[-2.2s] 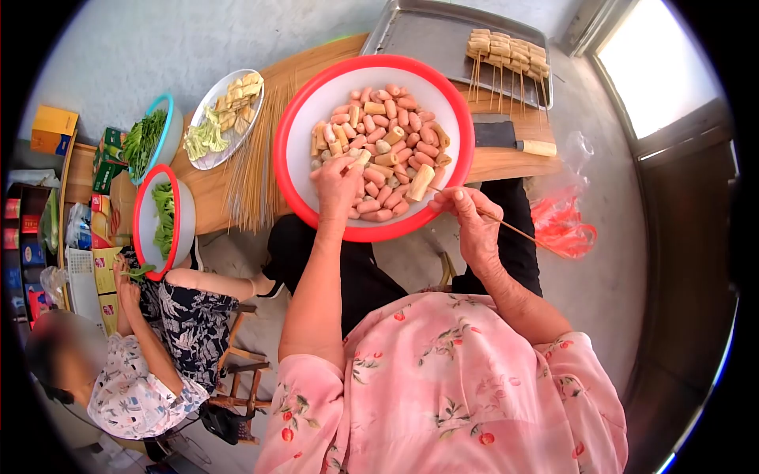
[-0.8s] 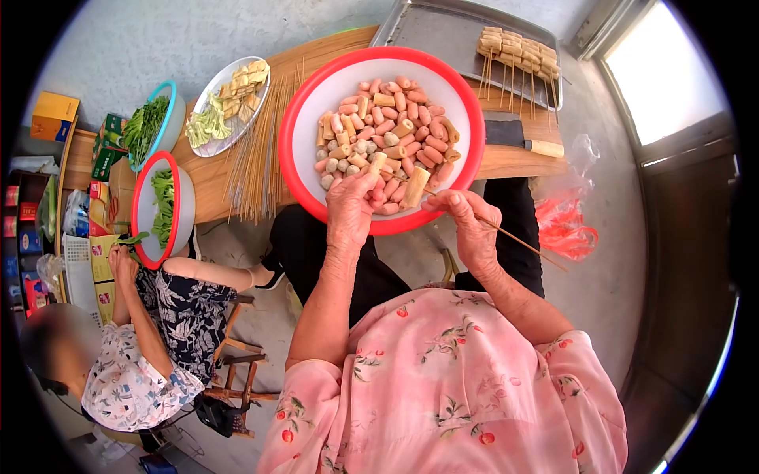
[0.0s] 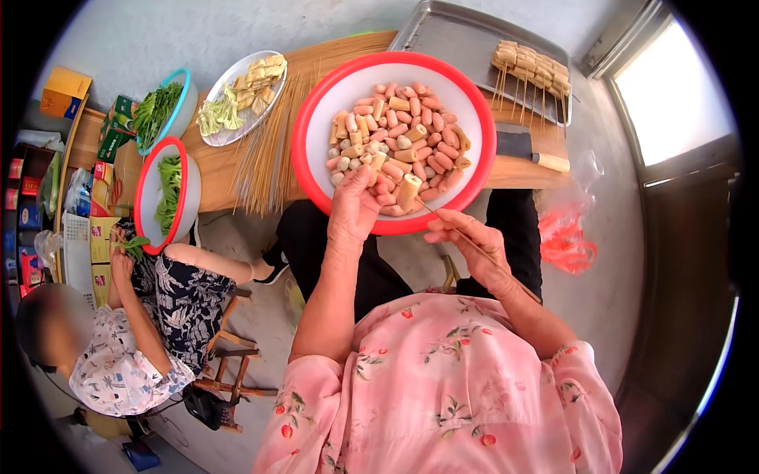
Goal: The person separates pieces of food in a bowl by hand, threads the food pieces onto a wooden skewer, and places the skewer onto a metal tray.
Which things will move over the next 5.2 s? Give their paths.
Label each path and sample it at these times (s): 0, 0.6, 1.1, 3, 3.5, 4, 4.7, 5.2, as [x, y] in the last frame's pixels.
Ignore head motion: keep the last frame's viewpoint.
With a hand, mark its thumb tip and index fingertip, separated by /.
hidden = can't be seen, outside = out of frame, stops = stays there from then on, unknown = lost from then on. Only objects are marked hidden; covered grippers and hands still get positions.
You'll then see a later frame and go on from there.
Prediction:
wooden skewer: [471, 243] [456, 251] [442, 251] [429, 240] [432, 232] [463, 205] [502, 203] [510, 206]
beige tube-shaped food roll: [408, 192] [406, 196] [412, 207] [402, 206] [401, 186] [411, 175] [452, 169] [458, 170]
beige tube-shaped food roll: [375, 165] [376, 165] [385, 171] [383, 171] [391, 173] [400, 171] [441, 165] [450, 166]
left hand: [364, 165]/[374, 169] [365, 163]/[376, 167] [378, 168]/[387, 169] [376, 173]/[386, 170] [388, 172]/[401, 169] [399, 170]/[409, 167] [353, 160]/[348, 146] [370, 150]/[374, 152]
right hand: [449, 235]/[437, 215] [457, 248]/[439, 228] [432, 242]/[420, 238] [420, 231]/[408, 221] [418, 207]/[405, 202] [459, 200]/[444, 185] [489, 183]/[473, 179] [483, 186]/[473, 181]

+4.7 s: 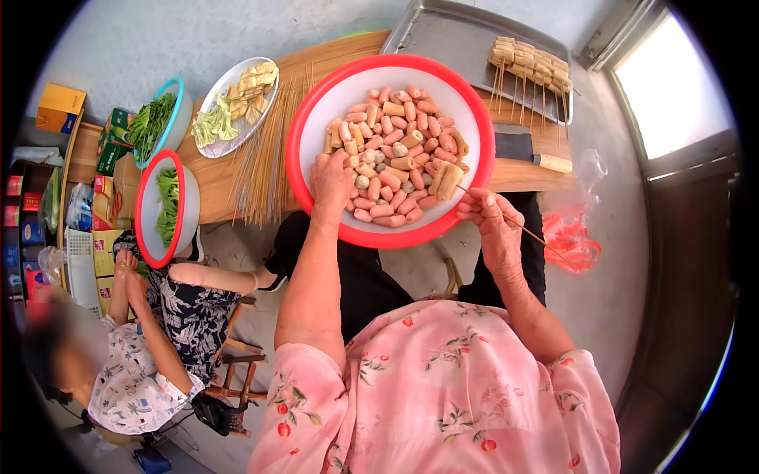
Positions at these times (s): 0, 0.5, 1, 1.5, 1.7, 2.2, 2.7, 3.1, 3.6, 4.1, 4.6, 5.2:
wooden skewer: [503, 216] [510, 219] [500, 231] [498, 232] [497, 232] [492, 242] [490, 242] [477, 237] [459, 219] [444, 245] [439, 246] [448, 237]
beige tube-shaped food roll: [449, 181] [456, 183] [431, 196] [429, 198] [428, 199] [425, 204] [422, 205] [415, 205] [408, 195] [408, 210] [405, 213] [426, 206]
beige tube-shaped food roll: [439, 178] [448, 179] [416, 194] [414, 196] [414, 197] [412, 201] [409, 202] [403, 200] [394, 192] [397, 200] [395, 203] [418, 194]
beige tube-shaped food roll: hidden [369, 168] [379, 182] [379, 180] [379, 180] [381, 183] [381, 186] [388, 191] [382, 186] [387, 191] [386, 193] [408, 182]
left hand: [349, 171]/[343, 156] [364, 164]/[369, 165] [369, 181]/[379, 178] [369, 179]/[375, 179] [369, 179]/[376, 173] [373, 180]/[379, 174] [374, 183]/[381, 176] [380, 187]/[391, 186] [372, 183]/[381, 180] [378, 180]/[386, 177] [380, 182]/[385, 183] [373, 172]/[385, 176]
right hand: [488, 196]/[472, 191] [482, 200]/[472, 194] [479, 211]/[456, 211] [477, 211]/[455, 214] [473, 212]/[454, 215] [463, 222]/[450, 221] [460, 221]/[445, 221] [451, 218]/[437, 218] [436, 254]/[434, 247] [431, 233]/[429, 226] [424, 230]/[421, 224] [433, 217]/[427, 218]

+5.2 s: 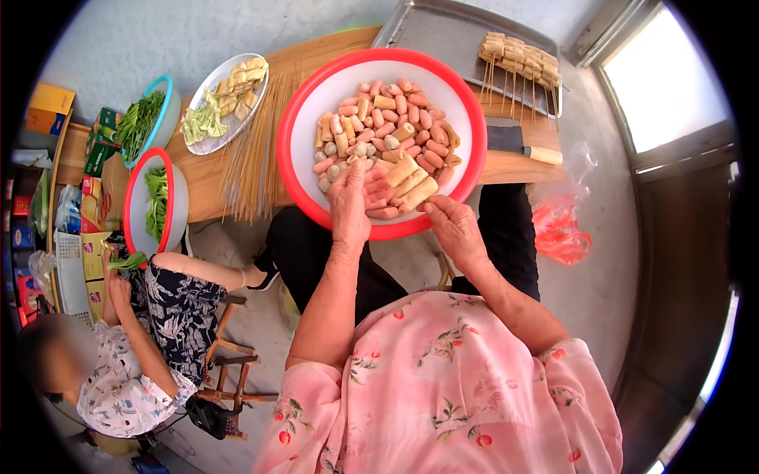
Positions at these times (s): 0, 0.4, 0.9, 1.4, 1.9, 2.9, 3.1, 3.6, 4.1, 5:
wooden skewer: [441, 225] [460, 222] [463, 227] [468, 223] [463, 228] [453, 231] [448, 229] [440, 225] [427, 207] [561, 92]
beige tube-shaped food roll: [419, 194] [445, 190] [449, 189] [457, 186] [437, 194] [427, 199] [425, 199] [417, 195] [407, 183] [565, 67]
beige tube-shaped food roll: [410, 182] [440, 176] [444, 178] [453, 175] [430, 184] [418, 189] [415, 189] [407, 185] [396, 174] [566, 62]
beige tube-shaped food roll: [401, 171] [434, 164] [438, 166] [449, 162] [421, 173] [411, 177] [408, 178] [401, 174] [387, 164] [565, 56]
beige tube-shaped food roll: [394, 154] [394, 154] [408, 162] [416, 166] [391, 146] [397, 154] [397, 158] [394, 160] [380, 150] [566, 50]
left hand: [365, 161]/[377, 165] [391, 169]/[389, 158] [395, 168]/[394, 157] [410, 174]/[407, 158] [391, 151]/[388, 142] [385, 153]/[388, 149] [387, 158]/[390, 150] [388, 160]/[390, 143] [373, 148]/[375, 132] [382, 189]/[383, 171]
right hand: [426, 205]/[420, 206] [449, 205]/[442, 200] [454, 207]/[442, 206] [462, 205]/[451, 199] [452, 212]/[438, 211] [440, 215]/[427, 218] [437, 216]/[425, 220] [428, 214]/[419, 212] [455, 250]/[454, 240] [565, 101]/[561, 104]

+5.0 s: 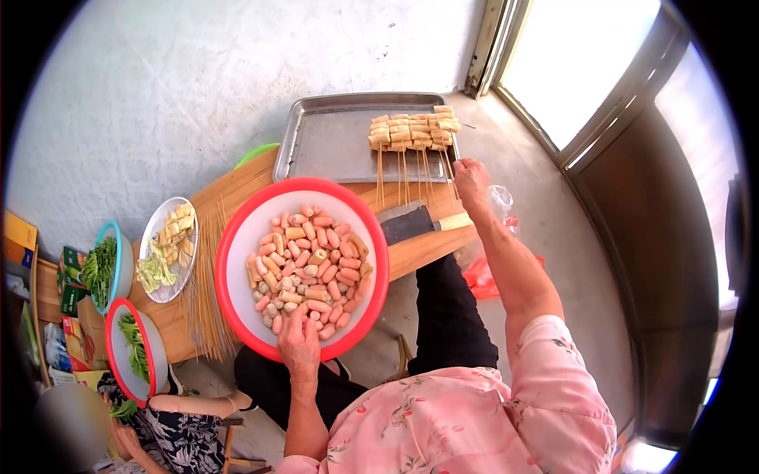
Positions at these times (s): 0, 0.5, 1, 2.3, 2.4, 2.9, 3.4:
wooden skewer: [451, 155] [447, 158] [435, 158] stops
left hand: [309, 320]/[303, 306] [309, 320]/[305, 307] [303, 321]/[296, 311] [241, 354]/[246, 355] [242, 352]/[249, 353] [246, 344]/[253, 348] [228, 359]/[233, 358]
right hand: [457, 162]/[456, 166] [455, 167]/[457, 175] [394, 253]/[392, 245] [338, 294]/[332, 286] stops

